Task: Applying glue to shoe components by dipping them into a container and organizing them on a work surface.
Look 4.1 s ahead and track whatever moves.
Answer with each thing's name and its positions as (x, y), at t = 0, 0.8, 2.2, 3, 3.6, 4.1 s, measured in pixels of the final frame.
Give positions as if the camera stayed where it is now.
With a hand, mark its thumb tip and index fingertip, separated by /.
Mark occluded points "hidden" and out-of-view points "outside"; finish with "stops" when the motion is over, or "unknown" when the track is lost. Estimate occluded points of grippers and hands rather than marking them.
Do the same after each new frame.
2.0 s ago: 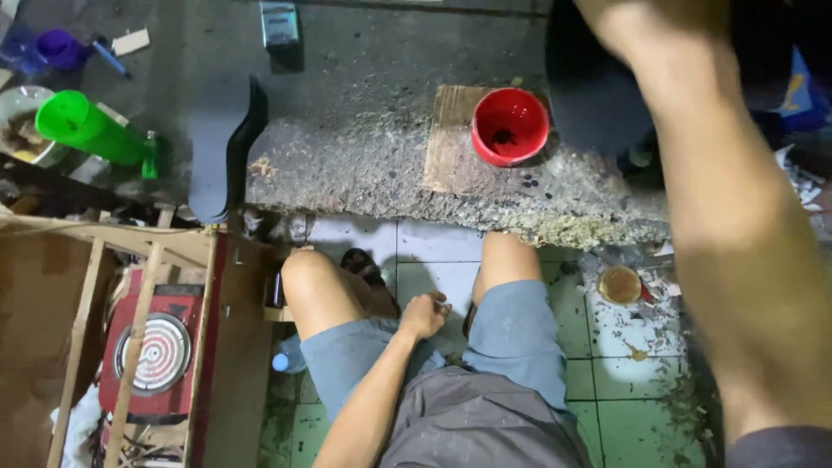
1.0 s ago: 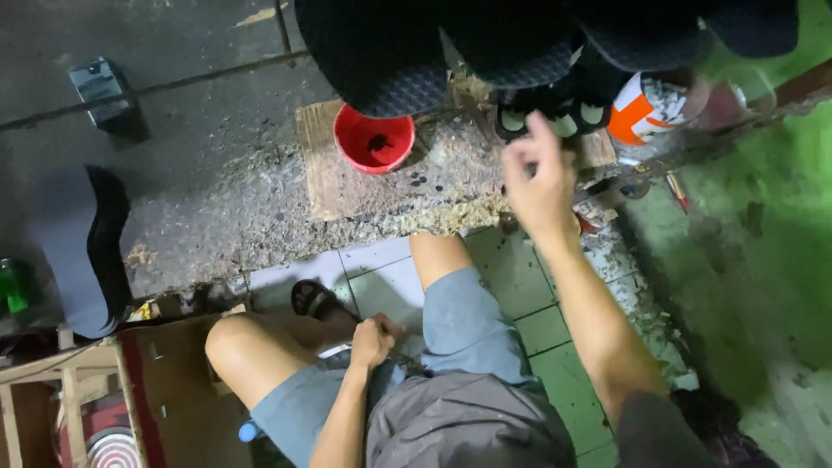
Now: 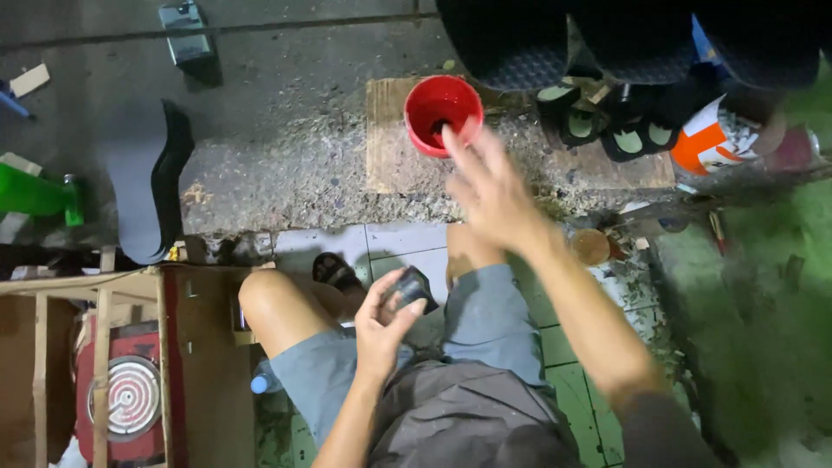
black heel block with green centre: (411, 290) (390, 278) (410, 312) (401, 302) (407, 301) (478, 284)
left hand: (425, 304)/(404, 274) (416, 292)/(364, 282) (403, 339)/(402, 291) (380, 275)/(404, 301) (391, 272)/(406, 287) (174, 269)/(157, 243)
right hand: (448, 180)/(442, 132) (473, 250)/(441, 241) (433, 352)/(384, 313) (400, 348)/(375, 294) (403, 333)/(423, 252) (476, 306)/(517, 233)

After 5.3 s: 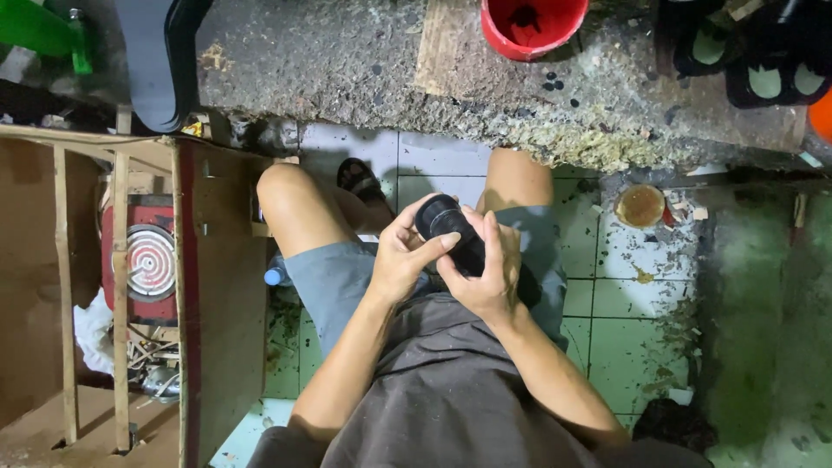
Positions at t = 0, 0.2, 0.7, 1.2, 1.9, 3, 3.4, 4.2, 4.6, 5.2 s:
black heel block with green centre: (445, 224) (445, 223) (439, 222) (435, 221) (425, 224) (373, 39) hidden hidden hidden hidden
black textured shoe sole: (476, 257) (475, 257) (465, 255) (460, 254) (449, 252) (392, 191) outside outside stops
black heel block with green centre: outside outside outside outside outside outside outside outside (476, 198) (429, 220)
left hand: (453, 239)/(437, 193) (451, 236)/(436, 194) (449, 234)/(435, 201) (450, 231)/(438, 208) (438, 223)/(429, 216) (386, 172)/(382, 140) outside (500, 191)/(506, 191) (490, 222)/(455, 176) (444, 242)/(421, 205)
right hand: (453, 239)/(490, 210) (453, 239)/(488, 209) (442, 241)/(479, 209) (443, 242)/(473, 212) (429, 250)/(461, 207) (502, 234)/(514, 202) (503, 250)/(511, 221) (654, 13)/(717, 10) (462, 223)/(543, 132) outside

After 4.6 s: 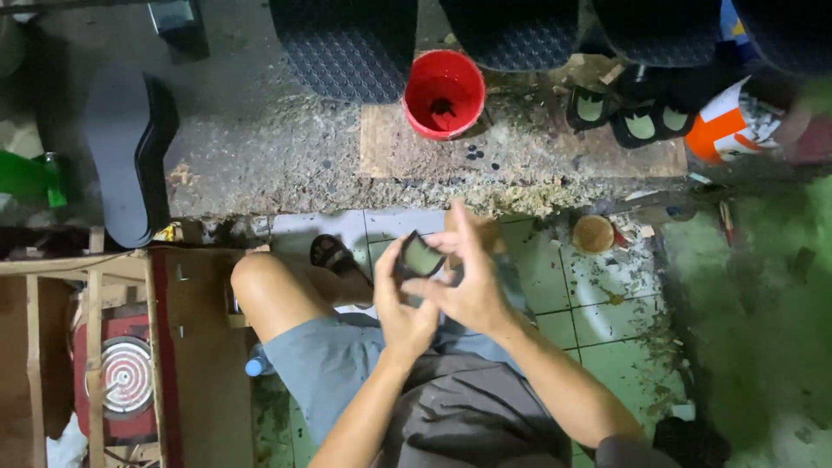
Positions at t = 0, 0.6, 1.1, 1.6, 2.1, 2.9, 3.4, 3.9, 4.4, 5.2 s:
black heel block with green centre: (420, 257) (376, 290) (369, 282) (381, 287) (385, 298) (378, 309) (384, 299) (385, 306) (382, 298) (416, 316)
left hand: (440, 275)/(402, 241) (407, 300)/(381, 269) (416, 282)/(369, 268) (418, 303)/(375, 270) (406, 312)/(384, 263) (383, 318)/(402, 281) (372, 265)/(400, 272) (379, 267)/(403, 286) (363, 271)/(399, 273) (299, 242)/(291, 224)
right hand: (414, 281)/(465, 194) (459, 80)/(472, 69) (408, 297)/(390, 264) (397, 314)/(389, 255) (407, 335)/(377, 284) (458, 394)/(398, 347) (393, 346)/(370, 286) (419, 361)/(380, 318) (429, 325)/(401, 277) (446, 328)/(468, 232)

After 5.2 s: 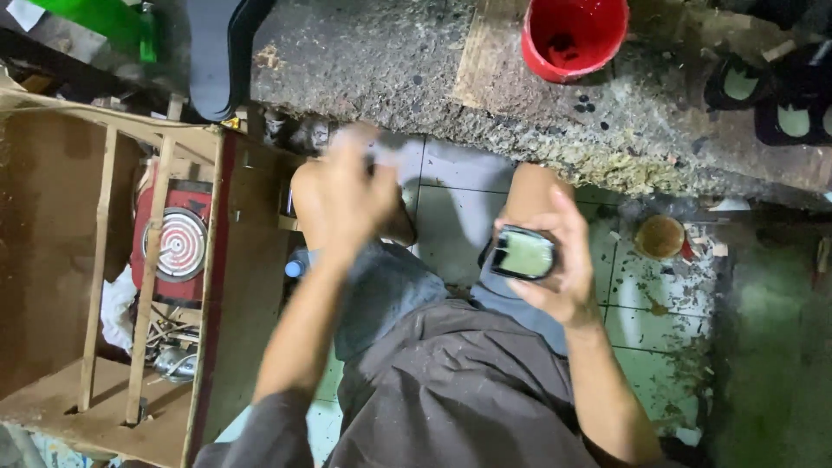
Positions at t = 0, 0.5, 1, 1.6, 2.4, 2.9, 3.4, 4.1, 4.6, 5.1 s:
black heel block with green centre: (524, 254) (550, 254) (531, 243) (482, 233) (479, 228) (478, 228) (477, 232) (473, 235) (480, 219) (481, 212)
black textured shoe sole: (212, 39) (242, 43) (501, 261) (516, 269) (507, 262) (506, 261) (505, 263) (498, 264) (498, 265) (511, 252)
left hand: (376, 161)/(373, 139) (258, 155)/(249, 137) (455, 208)/(472, 210) (491, 251)/(478, 207) (486, 239)/(477, 211) (486, 238)/(478, 217) (486, 242)/(478, 221) (482, 243)/(474, 226) (470, 206)/(479, 209) (482, 223)/(479, 215)
right hand: (506, 286)/(561, 194) (544, 277)/(598, 216) (515, 260)/(580, 212) (492, 251)/(527, 225) (479, 249)/(521, 220) (481, 249)/(520, 223) (481, 253)/(516, 229) (478, 257)/(511, 230) (496, 262)/(524, 224) (476, 248)/(530, 209)

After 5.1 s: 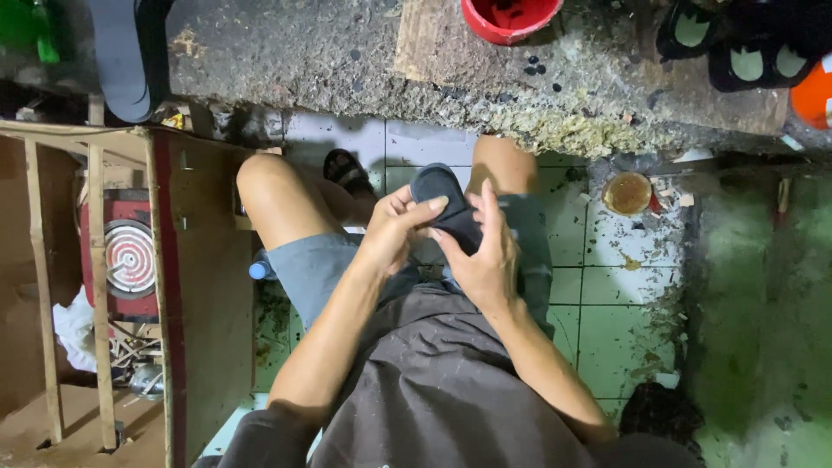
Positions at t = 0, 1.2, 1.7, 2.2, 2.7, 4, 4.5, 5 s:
black textured shoe sole: (465, 234) outside outside outside outside hidden hidden hidden
black heel block with green centre: (689, 30) (689, 30) (689, 30) (689, 30) (521, 152) (426, 207) (429, 208) (431, 233)
right hand: (438, 229)/(487, 183) (463, 273)/(492, 208) (493, 271)/(504, 230) (712, 80)/(797, 21) (494, 168)/(588, 63) (421, 247)/(420, 184) (426, 256)/(419, 193) (452, 287)/(405, 232)

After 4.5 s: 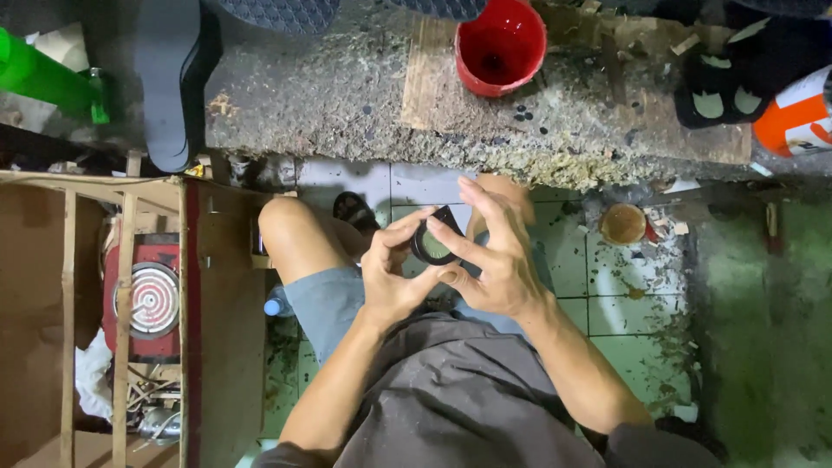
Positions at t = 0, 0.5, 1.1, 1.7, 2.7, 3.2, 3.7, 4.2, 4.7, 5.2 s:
black heel block with green centre: (437, 238) (439, 262) (422, 233) (438, 258) (514, 255) (512, 245) (493, 253) (443, 237) (440, 240) (430, 242)
black textured shoe sole: (166, 75) (166, 75) (166, 75) (166, 75) (172, 84) (410, 230) (455, 252) (472, 265) (466, 267) (454, 268)
left hand: (452, 267)/(416, 231) (431, 290)/(436, 233) (398, 214)/(435, 220) (423, 228)/(436, 259) (215, 184)/(208, 167) (383, 227)/(384, 209) (426, 215)/(434, 209) (455, 261)/(432, 211) (447, 255)/(432, 218) (440, 251)/(431, 230)
right hand: (437, 279)/(428, 223) (462, 303)/(417, 257) (505, 307)/(447, 262) (458, 334)/(422, 284) (513, 280)/(558, 212) (542, 260)/(528, 205) (511, 267)/(512, 218) (452, 254)/(489, 224) (450, 252)/(477, 222) (435, 256)/(463, 226)

